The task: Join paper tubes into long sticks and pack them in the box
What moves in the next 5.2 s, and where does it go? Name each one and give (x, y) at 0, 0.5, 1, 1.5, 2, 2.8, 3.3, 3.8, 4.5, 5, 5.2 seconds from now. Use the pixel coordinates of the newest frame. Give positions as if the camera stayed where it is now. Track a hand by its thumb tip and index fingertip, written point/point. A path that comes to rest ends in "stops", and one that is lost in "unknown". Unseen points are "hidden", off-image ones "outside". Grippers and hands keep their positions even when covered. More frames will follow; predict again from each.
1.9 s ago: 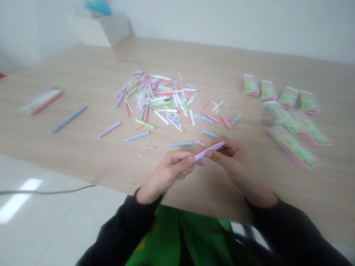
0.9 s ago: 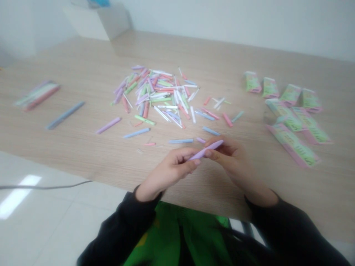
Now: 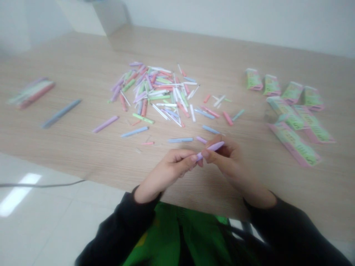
purple pen-like stick: (201, 155) (206, 154) (205, 154) (206, 154) (212, 155) (210, 154) (207, 153) (205, 154) (211, 147) (208, 152) (207, 151)
left hand: (201, 155)/(201, 168) (202, 157)/(208, 167) (206, 155)/(205, 166) (203, 154)/(206, 164) (208, 162)/(209, 164) (207, 163)/(212, 161) (204, 159)/(206, 169) (201, 152)/(205, 158) (206, 153)/(202, 158) (198, 143)/(203, 156) (197, 145)/(200, 156)
right hand: (201, 154)/(209, 157) (220, 151)/(212, 141) (211, 145)/(210, 144) (213, 144)/(210, 142) (220, 151)/(223, 148) (206, 159)/(212, 151) (205, 155)/(207, 152) (206, 152)/(203, 150) (217, 147)/(215, 145) (213, 150)/(210, 150) (211, 149)/(210, 147)

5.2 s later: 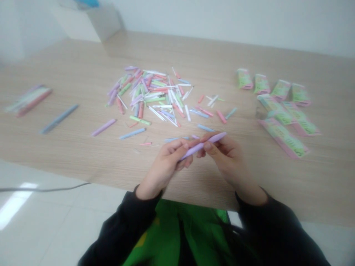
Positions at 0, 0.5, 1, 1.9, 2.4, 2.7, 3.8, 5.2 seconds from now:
purple pen-like stick: (200, 147) (199, 147) (195, 148) (207, 150) (209, 152) (210, 145) (201, 145) (253, 16)
left hand: (191, 141)/(195, 152) (191, 145)/(190, 151) (179, 142)/(185, 146) (192, 176)/(207, 158) unknown
right hand: (203, 144)/(202, 143) (199, 146)/(197, 146) (202, 141)/(201, 142) (220, 134)/(220, 136) (222, 134)/(220, 136) (222, 133)/(221, 134) (206, 141)/(202, 142) outside/(232, 22)

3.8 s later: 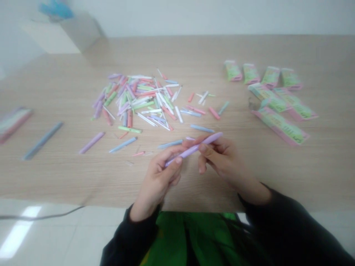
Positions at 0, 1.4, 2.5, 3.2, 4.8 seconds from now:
purple pen-like stick: (194, 149) outside (156, 27) (151, 28) (222, 36)
left hand: (184, 156)/(188, 152) outside/(205, 68) (157, 6)/outside outside (239, 7)/(236, 16)

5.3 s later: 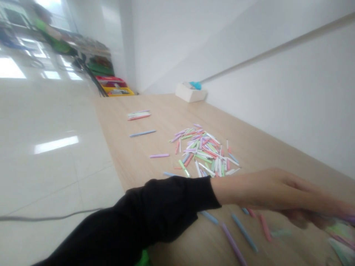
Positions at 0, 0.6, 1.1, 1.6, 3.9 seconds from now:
purple pen-like stick: (343, 217) outside (308, 194) (193, 161) (152, 142)

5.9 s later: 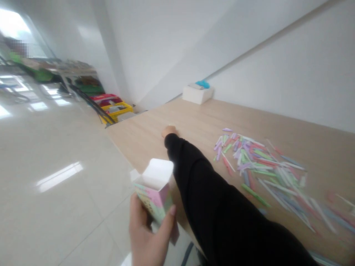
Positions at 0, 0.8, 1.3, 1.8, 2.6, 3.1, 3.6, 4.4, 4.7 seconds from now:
green and pink carton: (155, 198) (259, 227) outside outside outside outside outside outside outside
bunch of pastel pen-like sticks: (188, 134) (294, 139) hidden outside hidden hidden hidden hidden hidden
left hand: (170, 199)/(152, 195) (290, 250)/(249, 211) outside outside outside outside outside outside outside

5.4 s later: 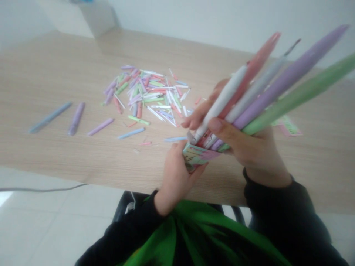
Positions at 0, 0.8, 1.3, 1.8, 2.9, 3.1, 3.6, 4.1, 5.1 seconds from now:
green and pink carton: (200, 155) (197, 152) (196, 154) (195, 152) (198, 163) (198, 167) (194, 167) (195, 166) (192, 164)
bunch of pastel pen-like sticks: (258, 98) (209, 139) (201, 144) (199, 143) (198, 158) hidden hidden hidden hidden
left hand: (203, 161)/(189, 141) (202, 160)/(188, 140) (201, 163)/(188, 143) (197, 159)/(184, 140) (186, 168)/(193, 164) (188, 167)/(193, 161) (193, 169)/(185, 157) (197, 166)/(193, 144) (205, 172)/(191, 145)
right hand: (206, 120)/(204, 120) (210, 131)/(197, 117) (216, 138)/(220, 137) (206, 154)/(219, 132) (208, 162)/(213, 141) (212, 165)/(201, 157) (205, 161)/(200, 156) (198, 162)/(199, 158) (199, 170)/(190, 154)

